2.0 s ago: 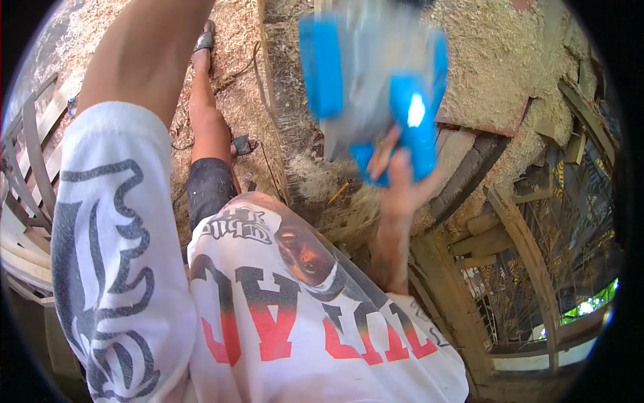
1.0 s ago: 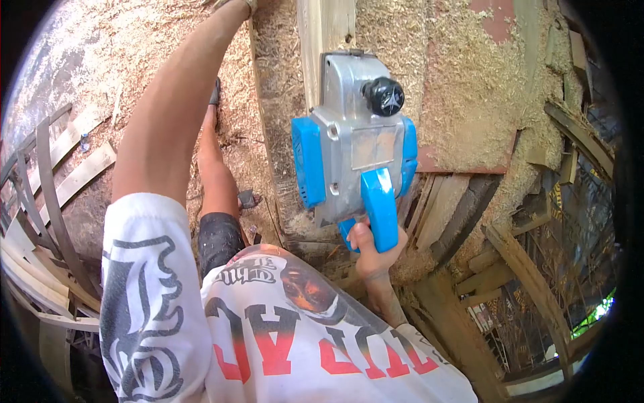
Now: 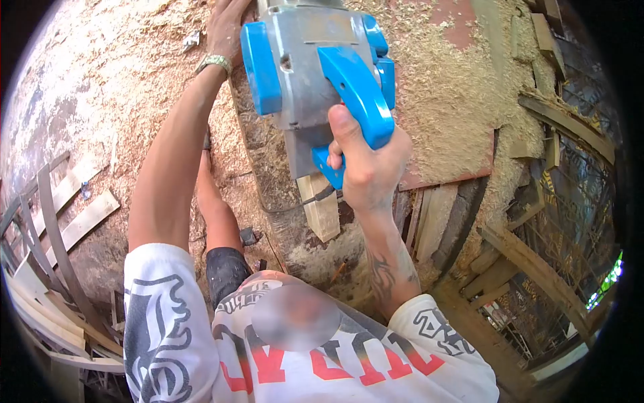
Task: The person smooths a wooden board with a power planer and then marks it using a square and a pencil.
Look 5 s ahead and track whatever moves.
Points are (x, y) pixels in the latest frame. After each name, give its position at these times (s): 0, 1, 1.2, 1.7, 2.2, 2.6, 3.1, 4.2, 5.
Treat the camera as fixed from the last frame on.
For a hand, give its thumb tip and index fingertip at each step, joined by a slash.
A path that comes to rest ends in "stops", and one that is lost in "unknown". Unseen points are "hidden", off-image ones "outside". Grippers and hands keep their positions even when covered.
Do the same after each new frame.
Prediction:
blue and silver power planer: (317, 65) (356, 315) (361, 335) (365, 344) (334, 333) (358, 315) (343, 245) (340, 86) (326, 223)
pale wooden board: (319, 201) (319, 201) (360, 205) (369, 150) (365, 133) (362, 154) (314, 110) (335, 14) (337, 28)
left hand: (257, 8)/outside (250, 19)/outside (313, 185)/(332, 152) (337, 163)/(359, 142) (323, 151)/(358, 122) (303, 159)/(339, 143) outside outside (246, 21)/(249, 3)
right hand: (335, 107)/(335, 122) (361, 346)/(357, 346) (361, 361)/(355, 361) (360, 368)/(351, 370) (329, 361)/(324, 358) (343, 360)/(349, 348) (351, 297)/(355, 290) (349, 167)/(357, 152) (350, 283)/(356, 269)

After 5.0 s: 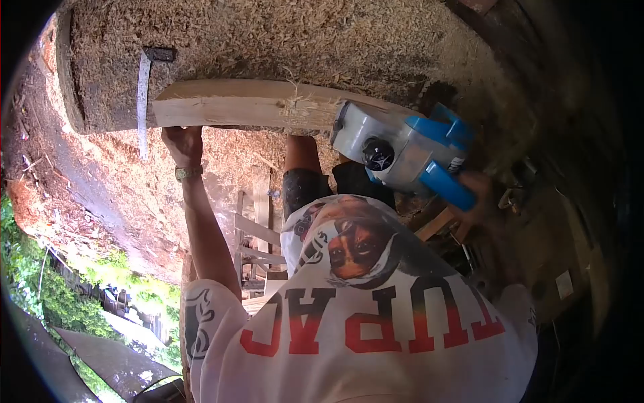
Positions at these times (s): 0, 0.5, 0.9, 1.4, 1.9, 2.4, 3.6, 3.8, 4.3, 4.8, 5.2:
blue and silver power planer: (408, 153) (352, 142) (316, 134) (264, 129) (207, 130) (160, 134) (550, 172) (551, 116) (531, 71) (541, 79) (541, 79)
pale wooden board: (287, 104) (287, 104) (287, 104) (287, 104) (287, 104) (287, 104) (309, 98) (307, 100) (297, 91) (311, 49) (375, 120)
left hand: (200, 112)/(181, 104) (194, 110)/(182, 104) (196, 110)/(183, 104) (194, 114)/(186, 108) (199, 123)/(192, 116) (196, 132)/(187, 121) (321, 124)/(325, 103) (318, 126)/(329, 104) (334, 84)/(293, 105) (351, 174)/(307, 164) (395, 248)/(460, 239)
right hand: (452, 201)/(453, 186) (415, 196)/(415, 175) (384, 196)/(388, 173) (334, 199)/(342, 172) (262, 208)/(268, 167) (200, 225)/(201, 181) (554, 178)/(546, 171) (561, 117)/(548, 110) (540, 73)/(533, 75) (525, 92)/(517, 88) (567, 170)/(553, 128)

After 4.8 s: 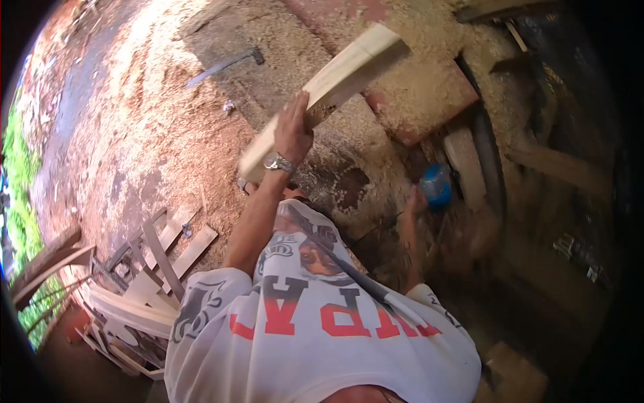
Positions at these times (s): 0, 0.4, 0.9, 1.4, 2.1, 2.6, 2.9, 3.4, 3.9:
blue and silver power planer: (434, 186) (434, 186) (434, 186) (433, 185) (360, 190) (333, 175) (323, 158) (305, 126) (291, 89)
pale wooden board: (317, 96) (327, 133) (294, 140) (293, 139) (283, 132) (281, 123) (279, 115) (272, 96) (260, 84)
left hand: (307, 125)/(307, 96) (315, 141)/(343, 130) (292, 129)/(307, 130) (264, 86)/(250, 64) (252, 78)/(239, 66) (255, 79)/(242, 66) (258, 79)/(245, 66) (261, 80)/(248, 67) (238, 82)/(242, 74)
right hand: (416, 186)/(413, 187) (422, 179)/(414, 164) (346, 202)/(346, 203) (450, 191)/(440, 188) (368, 232)/(368, 226) (342, 219)/(343, 214) (332, 205)/(332, 202) (314, 175)/(316, 170) (290, 134)/(295, 134)

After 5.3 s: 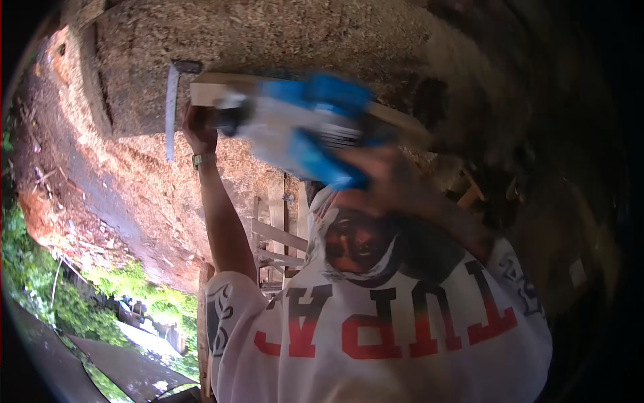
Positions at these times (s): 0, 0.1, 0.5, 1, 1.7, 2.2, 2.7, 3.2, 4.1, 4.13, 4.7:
blue and silver power planer: (297, 123) (379, 143) (508, 151) (531, 91) (510, 46) stops
pale wooden board: (233, 86) (271, 92) (311, 99) (292, 106) (301, 100) (307, 107) (310, 101) (315, 101) (300, 95) (300, 96) (284, 91)
left hand: (208, 106)/(206, 97) (198, 108)/(193, 96) (346, 131)/(305, 105) (320, 108)/(275, 98) (323, 107)/(307, 107) (286, 121)/(306, 108) (278, 151)/(279, 152) (246, 141)/(210, 106) (215, 118)/(190, 93) (216, 115)/(191, 92) (213, 113)/(193, 113)
right hand: (338, 205)/(334, 158) (413, 209)/(416, 170) (521, 193)/(517, 183) (537, 99)/(530, 95) (524, 67)/(517, 64) (413, 148)/(407, 147) (393, 155)/(394, 149) (389, 148)/(394, 141) (390, 157)/(387, 154) (392, 156)/(391, 152) (416, 132)/(413, 130)

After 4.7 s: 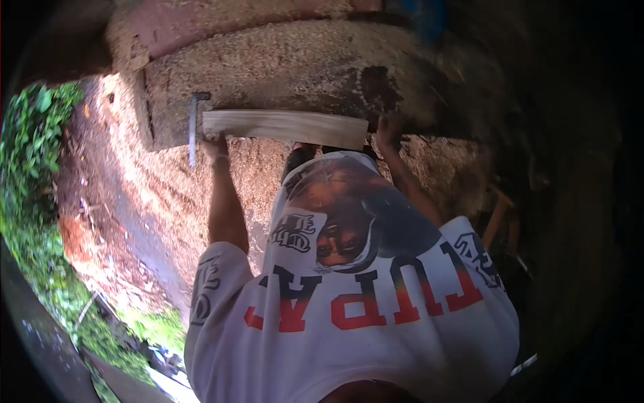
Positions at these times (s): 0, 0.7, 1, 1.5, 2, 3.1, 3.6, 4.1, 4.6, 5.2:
pale wooden board: (287, 126) (274, 111) (282, 97) (282, 94) (284, 96) (292, 102) (292, 103) (292, 103) (297, 104) (300, 104)
left hand: (221, 128)/(208, 130) (282, 167)/(282, 163) (307, 169)/(301, 164) (287, 161)/(279, 162) (294, 169)/(286, 174) (295, 168)/(295, 172) (296, 179)/(292, 184) (289, 172)/(290, 177) (302, 104)/(301, 78) (305, 108)/(301, 87)
right hand: (376, 116)/(378, 119) (354, 124)/(333, 94) (362, 98)/(349, 86) (371, 95)/(371, 85) (368, 84)/(362, 102) (369, 88)/(362, 101) (433, 92)/(432, 92) (452, 106)/(453, 103) (372, 85)/(376, 87) (383, 92)/(374, 87)

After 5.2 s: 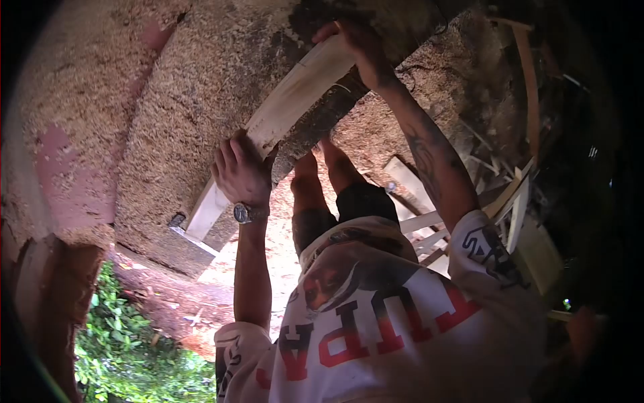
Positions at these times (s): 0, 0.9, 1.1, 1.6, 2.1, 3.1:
pale wooden board: (264, 129) (200, 286) (205, 301) (240, 255) (239, 233) (252, 118)
orange pencil: (337, 25) (383, 34) (379, 32) (380, 31) stops
left hand: (273, 144)/(241, 131) (233, 291)/(196, 281) (225, 296)/(189, 284) (217, 312)/(188, 300) (218, 315)/(176, 316) (272, 135)/(238, 108)
right hand: (346, 33)/(325, 34) (383, 37)/(387, 32) (378, 34)/(382, 25) (377, 35)/(376, 22) (375, 33)/(379, 20) (374, 39)/(382, 24)

